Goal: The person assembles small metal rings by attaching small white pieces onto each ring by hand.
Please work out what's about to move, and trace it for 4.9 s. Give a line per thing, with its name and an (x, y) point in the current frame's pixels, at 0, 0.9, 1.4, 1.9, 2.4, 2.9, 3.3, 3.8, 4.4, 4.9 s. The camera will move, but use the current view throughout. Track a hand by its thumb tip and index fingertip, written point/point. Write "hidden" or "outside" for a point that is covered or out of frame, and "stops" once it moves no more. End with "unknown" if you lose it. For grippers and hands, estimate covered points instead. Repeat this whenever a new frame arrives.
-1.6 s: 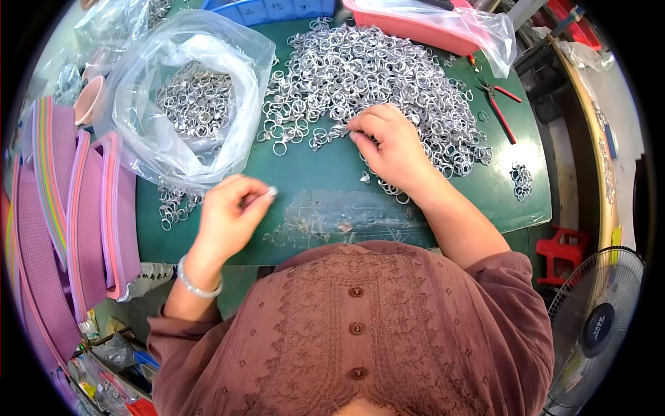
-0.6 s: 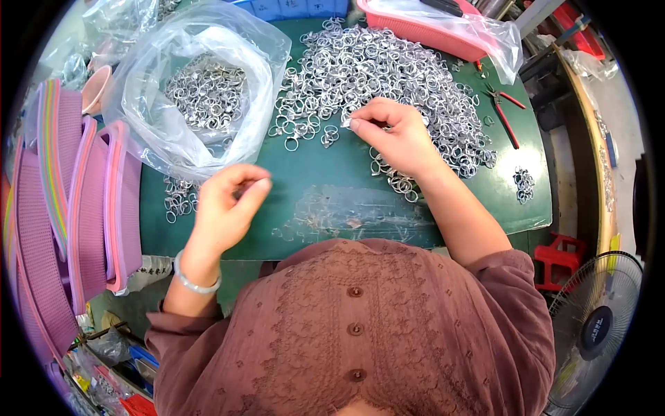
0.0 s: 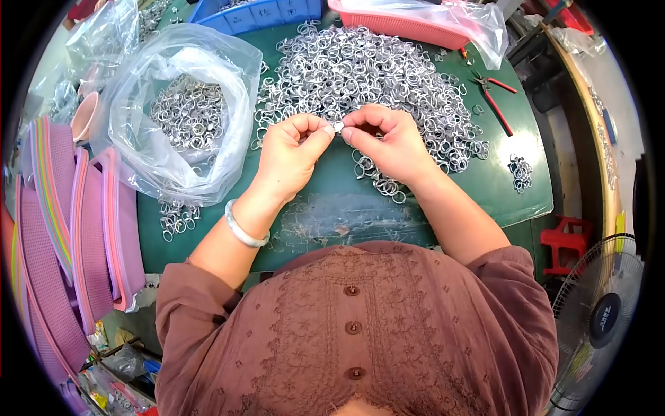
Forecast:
silver metal ring: (338, 127) (338, 130) (339, 129) (337, 131) (332, 135) (335, 137) (336, 134) (327, 126) (303, 152) hidden
silver metal ring: hidden (346, 176) (346, 176) (346, 176) (346, 176) (346, 176) (346, 176) (346, 176) (345, 176) (337, 142)
left hand: (331, 129)/(332, 132) (329, 136)/(334, 141) (331, 140)/(337, 140) (334, 144)/(337, 138) (329, 142)/(330, 142) (331, 148)/(331, 144) (327, 134)/(333, 134) (316, 130)/(330, 124) (300, 129)/(317, 121) (328, 147)/(336, 149)
right hand: (346, 133)/(344, 127) (342, 139)/(333, 133) (343, 139)/(330, 129) (344, 135)/(334, 125) (342, 139)/(328, 119) (341, 145)/(325, 127) (345, 141)/(337, 119) (352, 133)/(346, 104) (354, 176)/(349, 170) (348, 146)/(343, 134)

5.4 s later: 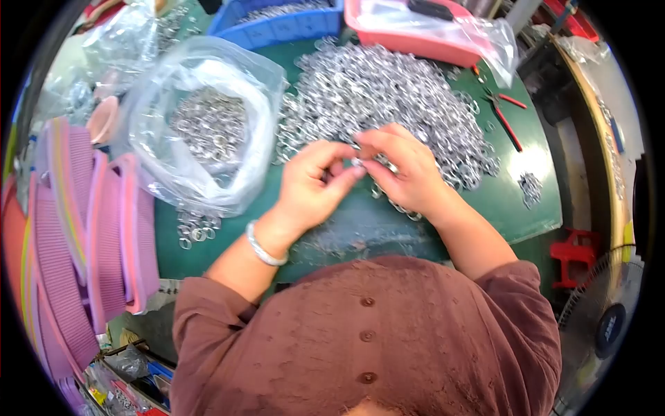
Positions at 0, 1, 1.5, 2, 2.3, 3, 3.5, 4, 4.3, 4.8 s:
silver metal ring: hidden (315, 173) (296, 156) (293, 160) (299, 167) hidden hidden (317, 175) (316, 174) (300, 160)
silver metal ring: (356, 162) (328, 138) (296, 140) (291, 151) hidden hidden hidden hidden hidden (300, 152)
silver metal ring: hidden hidden hidden hidden (335, 142) (342, 146) (343, 144) (331, 142) (330, 142) (299, 143)
left hand: (357, 173)/(354, 157) (316, 137)/(331, 137) (283, 126)/(298, 119) (289, 126)/(302, 127) (305, 131)/(313, 139) (329, 146)/(336, 149) (332, 145)/(338, 149) (319, 141)/(341, 142) (319, 139)/(341, 142) (277, 122)/(308, 122)
right hand: (369, 164)/(360, 139) (375, 148)/(372, 134) (361, 157)/(356, 150) (337, 162)/(341, 165) (343, 146)/(345, 142) (349, 151)/(348, 129) (352, 155)/(347, 128) (362, 145)/(357, 120) (363, 144)/(357, 121) (343, 165)/(340, 160)

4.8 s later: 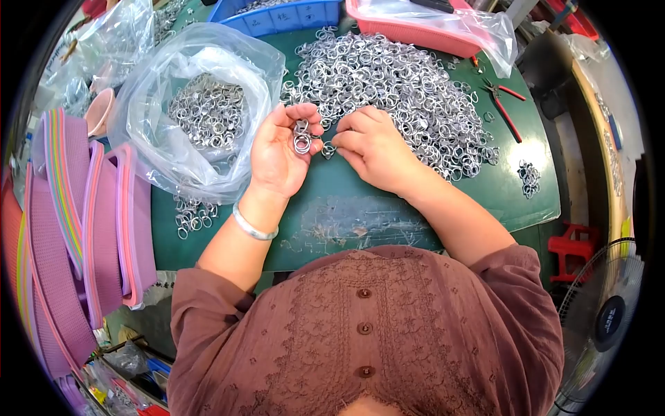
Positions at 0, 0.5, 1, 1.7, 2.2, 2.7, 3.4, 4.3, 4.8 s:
silver metal ring: (301, 145) (300, 149) (304, 152) hidden hidden hidden hidden hidden (326, 159)
silver metal ring: hidden hidden hidden (343, 132) (298, 198) (210, 210) hidden hidden hidden
silver metal ring: (328, 151) (328, 151) (328, 151) (328, 151) (328, 151) (340, 139) (355, 123) (352, 132) (346, 123)
left hand: (278, 107)/(309, 106) (295, 111)/(313, 115) (306, 116)/(318, 119) (333, 133)/(338, 136) (291, 199)/(291, 202) (215, 213)/(210, 218) (353, 124)/(355, 131) (341, 129)/(347, 136) (336, 125)/(352, 126)
right hand: (344, 150)/(341, 146) (346, 147)/(344, 146) (342, 146)/(340, 143) (348, 144)/(340, 123) (345, 151)/(338, 143) (335, 154)/(336, 151) (370, 122)/(361, 110) (358, 141)/(355, 122) (364, 132)/(361, 106)

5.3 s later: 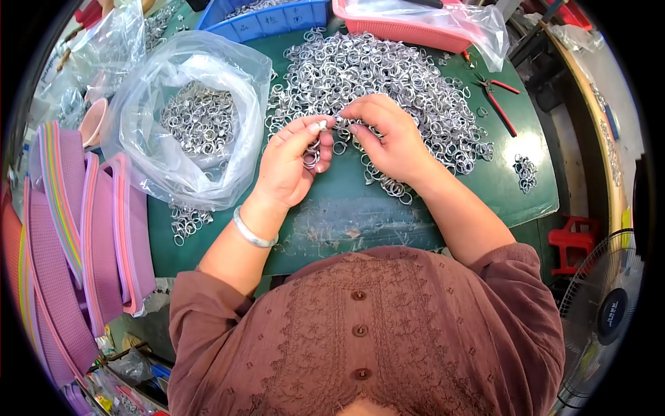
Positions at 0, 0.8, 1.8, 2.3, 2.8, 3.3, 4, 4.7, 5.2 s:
silver metal ring: hidden hidden (338, 131) (340, 132) (321, 123) (320, 124) (202, 223) hidden hidden
left hand: (314, 123)/(331, 121) (319, 129)/(325, 131) (325, 131)/(331, 132) (329, 131)/(337, 131) (312, 123)/(331, 124) (310, 124)/(330, 125) (202, 227)/(196, 224) (176, 97)/(168, 81) (322, 131)/(315, 101)
right hand: (356, 131)/(348, 115) (353, 143)/(349, 141) (346, 140)/(341, 121) (347, 144)/(341, 121) (347, 140)/(343, 103) (350, 137)/(345, 117) (343, 140)/(337, 128) (361, 120)/(356, 112) (361, 123)/(355, 112)

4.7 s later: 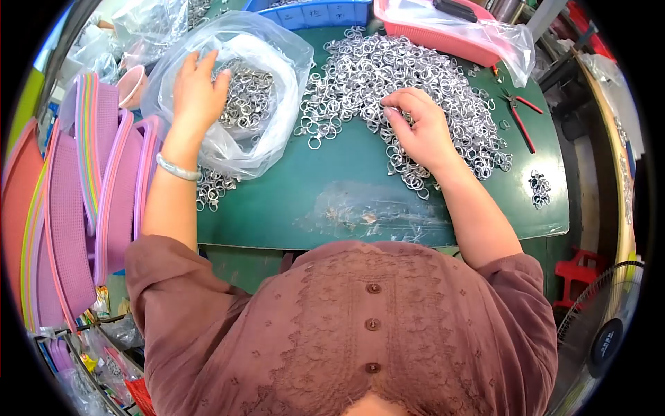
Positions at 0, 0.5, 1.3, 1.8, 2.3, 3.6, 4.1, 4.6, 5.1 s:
silver metal ring: hidden hidden hidden hidden (361, 130) (366, 122) (353, 119) (347, 116) (344, 116)
left hand: (222, 68)/(216, 52) (353, 119)/(350, 91) (342, 120)/(345, 115) (340, 122)/(344, 116) (348, 132)/(350, 123) (358, 130)/(360, 125) (347, 114)/(356, 121) (339, 110)/(354, 121) (339, 112)/(350, 121)
right hand: (390, 112)/(386, 104) (390, 116)/(386, 105) (381, 130)/(379, 123) (367, 140)/(368, 134) (371, 138)/(372, 134) (373, 128)/(370, 125) (372, 123)/(371, 119) stops

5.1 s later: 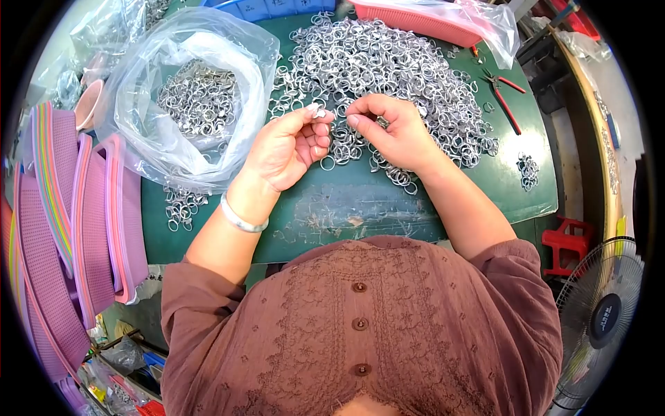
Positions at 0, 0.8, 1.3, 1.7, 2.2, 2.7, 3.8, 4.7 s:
silver metal ring: (319, 113) (302, 118) hidden hidden hidden hidden hidden hidden
left hand: (313, 109)/(326, 118) (293, 100)/(311, 100) (323, 121)/(323, 127) (320, 121)/(322, 127) (323, 123)/(325, 128) (322, 124)/(324, 129) (329, 127)/(328, 130) (333, 131)/(336, 135)
right hand: (353, 120)/(351, 114) (344, 150)/(338, 140) (347, 138)/(346, 131) (341, 153)/(335, 148) (343, 142)/(340, 138) (340, 157)/(336, 152) (356, 154)/(352, 151) (352, 140)/(350, 129)

